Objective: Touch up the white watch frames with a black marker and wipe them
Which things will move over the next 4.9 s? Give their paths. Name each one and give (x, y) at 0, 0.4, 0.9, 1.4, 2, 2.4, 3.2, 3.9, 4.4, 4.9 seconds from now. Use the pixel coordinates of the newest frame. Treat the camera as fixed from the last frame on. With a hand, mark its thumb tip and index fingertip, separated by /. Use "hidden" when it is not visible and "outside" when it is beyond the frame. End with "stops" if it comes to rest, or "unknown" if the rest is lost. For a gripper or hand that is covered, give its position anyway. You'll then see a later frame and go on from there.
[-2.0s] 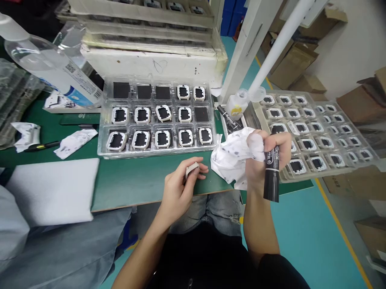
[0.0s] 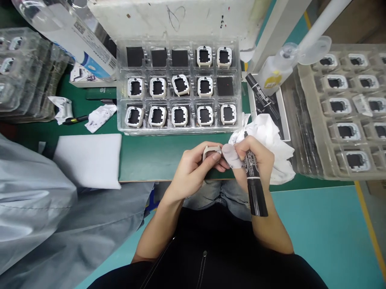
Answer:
white watch frame: (212, 153) (211, 152) (212, 150) (210, 151) (207, 151) (208, 151) (209, 149) (212, 152) (217, 162) (221, 166)
black marker: (254, 180) (234, 178) (245, 178) (248, 179) (248, 180) (252, 178) (274, 188) (277, 191) (268, 179) (266, 173)
white wiping cloth: (265, 144) (264, 144) (266, 144) (266, 143) (262, 139) (259, 139) (260, 140) (258, 141) (256, 138) (255, 137)
left hand: (224, 152)/(227, 151) (219, 152)/(228, 149) (222, 150)/(227, 148) (223, 149)/(224, 147) (220, 146)/(220, 145) (221, 146)/(221, 144) (222, 146)/(222, 144) (224, 150)/(227, 148) (230, 164)/(236, 162) (232, 169)/(239, 168)
right hand: (218, 150)/(242, 163) (214, 156)/(231, 165) (220, 147)/(240, 163) (234, 143)/(246, 165) (232, 158)/(239, 145) (239, 157)/(253, 157) (253, 160)/(265, 153) (274, 167)/(271, 168) (249, 156)/(265, 156) (241, 154)/(260, 148)

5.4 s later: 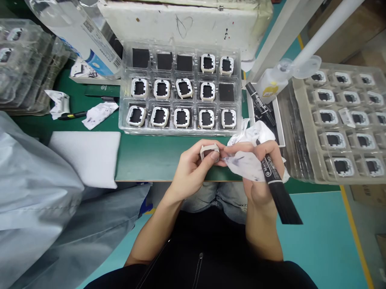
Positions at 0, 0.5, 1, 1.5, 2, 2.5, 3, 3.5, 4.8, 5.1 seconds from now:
black marker: (276, 185) (269, 187) (270, 187) (268, 190) (245, 189) (250, 190) (243, 185) (246, 193) (237, 180) (244, 180)
white wiping cloth: (252, 144) (254, 144) (256, 142) (254, 141) (261, 146) (261, 146) (260, 147) (258, 145) (263, 148) (264, 148)
left hand: (221, 151)/(223, 149) (223, 149)/(224, 148) (225, 153)/(227, 151) (226, 154)/(229, 151) (223, 155)/(228, 151) (226, 153)/(226, 153) (229, 156)/(223, 154) (218, 147)/(219, 146) (222, 152)/(227, 151) (224, 152)/(226, 150)
right hand: (244, 159)/(255, 164) (233, 164)/(254, 168) (240, 158)/(256, 166) (236, 155)/(257, 168) (229, 160)/(238, 170) (231, 160)/(242, 170) (224, 157)/(238, 168) (228, 155)/(238, 172) (219, 154)/(232, 167) (221, 154)/(235, 166)

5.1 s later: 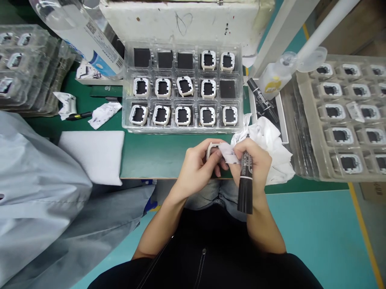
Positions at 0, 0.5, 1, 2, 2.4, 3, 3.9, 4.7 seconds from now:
white watch frame: (214, 151) (212, 152) (213, 154) (208, 153) (208, 152) (211, 151) (215, 139) (230, 86)
black marker: (246, 177) (254, 176) (286, 186) (285, 185) (286, 185) (285, 183) (291, 191) (292, 192)
white wiping cloth: (267, 144) (266, 144) (256, 141) (253, 142) (254, 141) (255, 140) (265, 143) (271, 144)
left hand: (225, 149)/(228, 147) (226, 149)/(225, 147) (227, 149)/(225, 147) (222, 148)/(222, 142) (221, 146)/(222, 141) (224, 148)/(224, 144) (228, 140)/(227, 131) (233, 88)/(230, 80)
right hand: (222, 151)/(237, 163) (224, 144)/(245, 161) (269, 159)/(266, 166) (252, 163)/(264, 172) (250, 164)/(263, 173) (252, 163)/(261, 172) (259, 165)/(265, 176) (264, 163)/(266, 175)

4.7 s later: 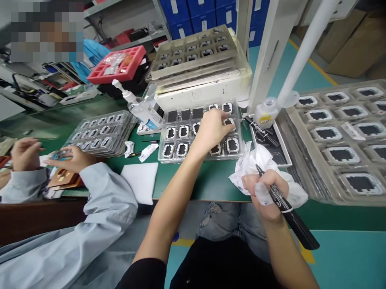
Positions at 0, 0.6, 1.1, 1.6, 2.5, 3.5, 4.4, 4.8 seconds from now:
white watch frame: (213, 107) (212, 110) (213, 130) (220, 170) (218, 173) (220, 176) stops
black marker: (287, 210) (285, 209) (283, 214) (268, 217) (256, 212) (252, 202) (256, 198) (256, 196)
white wiping cloth: (261, 166) (264, 166) (264, 169) (256, 168) (250, 166) (254, 166) (253, 164) (251, 163)
left hand: (231, 125)/(228, 120) (215, 113)/(206, 107) (226, 129)/(214, 120) (230, 169)/(222, 164) (228, 172)/(222, 168) (226, 178)/(225, 170) (228, 177)/(230, 171) (228, 176)/(226, 170)
right hand: (255, 183)/(265, 195) (253, 184)/(262, 195) (250, 188)/(263, 200) (238, 197)/(247, 205) (223, 194)/(243, 202) (224, 174)/(244, 189) (223, 175)/(246, 187) (225, 171)/(248, 187)

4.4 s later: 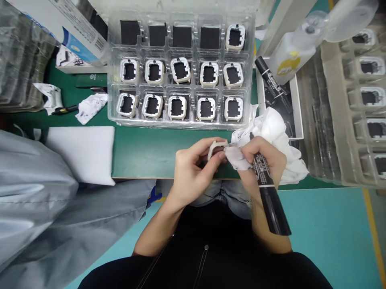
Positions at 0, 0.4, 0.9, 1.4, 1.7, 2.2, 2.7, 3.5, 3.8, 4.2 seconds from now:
black marker: (267, 186) (270, 185) (265, 182) (264, 179) (268, 180) (273, 180) (267, 186) (249, 183) (247, 181) (251, 181)
white wiping cloth: (270, 138) (270, 136) (271, 135) (266, 137) (263, 142) (262, 137) (265, 138) (273, 142) (275, 143) (277, 143)
left hand: (226, 152)/(228, 143) (227, 152)/(223, 143) (225, 153)/(223, 142) (223, 149)/(218, 139) (224, 149)/(218, 139) (223, 149)/(219, 139) (224, 151)/(222, 139) (217, 151)/(223, 139) (216, 150)/(222, 138) (222, 150)/(223, 140)
right hand: (221, 151)/(250, 167) (226, 145)/(254, 168) (226, 147)/(250, 163) (231, 148)/(244, 136) (243, 142)/(254, 126) (249, 145)/(260, 146) (240, 145)/(254, 161) (223, 152)/(237, 163) (223, 149)/(237, 161) (227, 145)/(242, 161)

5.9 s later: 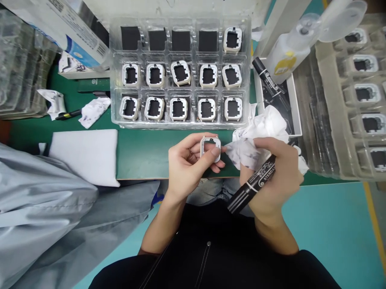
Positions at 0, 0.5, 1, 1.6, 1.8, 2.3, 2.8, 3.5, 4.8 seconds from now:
white watch frame: (210, 149) (207, 146) (211, 147) (213, 145) (213, 145) (214, 146) (213, 146) (215, 147) (218, 146)
black marker: (253, 185) (250, 176) (266, 181) (296, 189) (269, 175) (275, 145) (269, 178) (261, 182) (251, 185)
white wiping cloth: (264, 135) (260, 132) (270, 140) stops

